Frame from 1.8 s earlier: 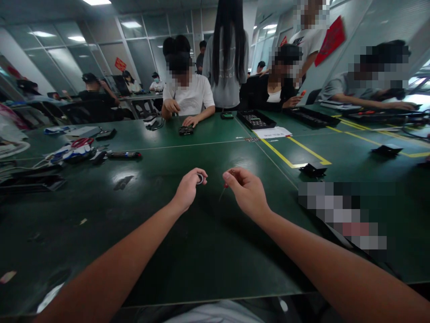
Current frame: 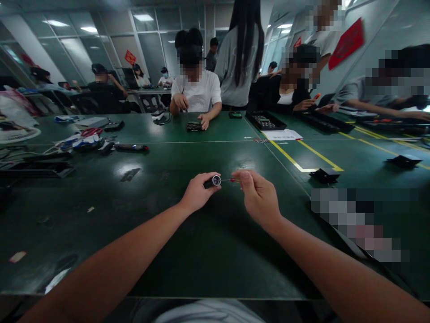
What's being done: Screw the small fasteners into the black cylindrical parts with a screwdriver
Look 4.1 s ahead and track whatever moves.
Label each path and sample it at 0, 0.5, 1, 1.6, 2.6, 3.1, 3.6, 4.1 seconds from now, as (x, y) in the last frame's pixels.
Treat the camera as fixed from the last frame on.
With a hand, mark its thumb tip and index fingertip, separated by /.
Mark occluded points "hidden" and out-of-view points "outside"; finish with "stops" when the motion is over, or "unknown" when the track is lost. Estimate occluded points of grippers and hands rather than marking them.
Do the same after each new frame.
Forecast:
small red-handled screwdriver: (234, 180) (234, 181) (233, 181) (232, 176) (237, 175) (238, 172) (237, 173) (234, 176)
right hand: (242, 173)/(231, 177) (239, 174)/(231, 176) (237, 175)/(231, 171) (238, 174)/(236, 172) (247, 167)/(242, 170) (248, 163)/(244, 168) (245, 166)/(241, 168) (243, 171)/(237, 171)

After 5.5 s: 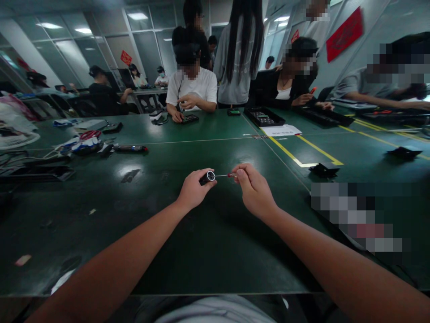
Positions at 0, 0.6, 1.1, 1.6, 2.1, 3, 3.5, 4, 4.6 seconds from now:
right hand: (238, 169)/(232, 173) (238, 169)/(232, 169) (242, 168)/(234, 170) (239, 166)/(236, 169) (247, 159)/(243, 166) (242, 165)/(236, 171) (241, 167)/(235, 172) (244, 162)/(239, 170) (244, 161)/(240, 168)

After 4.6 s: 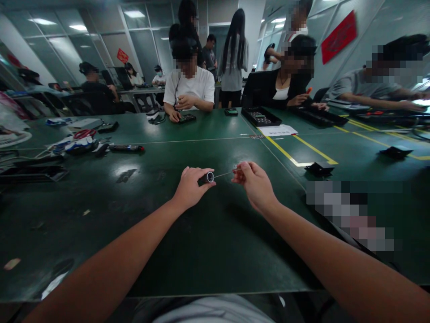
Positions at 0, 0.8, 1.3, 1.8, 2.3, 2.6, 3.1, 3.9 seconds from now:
left hand: (214, 184)/(214, 172) (213, 182)/(213, 172) (213, 182)/(213, 172) (215, 185)/(214, 173) (214, 184)/(212, 173) (214, 184)/(211, 173) (212, 182)/(210, 172) (209, 182)/(206, 180)
right hand: (241, 161)/(237, 168) (236, 168)/(233, 172) (236, 168)/(234, 171) (231, 171)/(229, 173) (237, 166)/(234, 170) (238, 167)/(235, 170) (241, 164)/(238, 168) (241, 165)/(238, 168)

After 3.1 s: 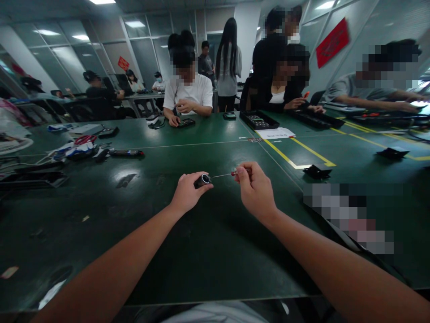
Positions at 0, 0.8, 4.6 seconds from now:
small red-handled screwdriver: (231, 174) (231, 174) (225, 181)
left hand: (211, 185)/(208, 175) (207, 185)/(205, 184) unknown
right hand: (239, 168)/(236, 172) (239, 168)/(236, 171) (230, 173)/(227, 177)

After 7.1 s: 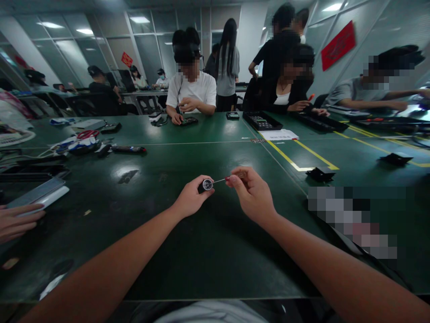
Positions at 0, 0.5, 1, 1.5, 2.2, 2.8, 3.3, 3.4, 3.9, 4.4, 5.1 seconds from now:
right hand: (230, 177)/(230, 174) (234, 174)/(233, 174) (236, 175)/(233, 174) (233, 178)/(226, 182) (230, 183)/(222, 175) (229, 185)/(224, 170) (229, 183)/(227, 180) (230, 180)/(228, 181) (232, 175)/(230, 176) (242, 165)/(239, 172) (231, 177)/(229, 179)

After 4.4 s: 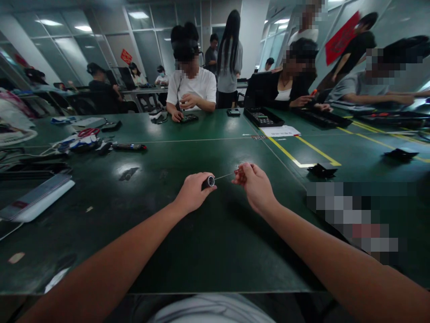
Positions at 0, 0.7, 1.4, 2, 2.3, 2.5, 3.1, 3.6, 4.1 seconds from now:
black cylindrical part with silver rim: (208, 182) (206, 182) (206, 181) (207, 181) (205, 180) (203, 178) (211, 195) (208, 195) (204, 199)
small dark insert: hidden hidden hidden (213, 181) (214, 188) (215, 192) (215, 193) (211, 194) (209, 198)
left hand: (215, 188)/(215, 182) (214, 186)/(214, 177) (215, 188)/(213, 178) (215, 187)/(213, 179) (215, 187)/(212, 180) (212, 183)/(209, 175) (218, 199)/(219, 190) (214, 199)/(215, 195) (215, 203)/(214, 201)
right hand: (242, 162)/(239, 168) (231, 173)/(229, 175) (236, 170)/(234, 172) stops

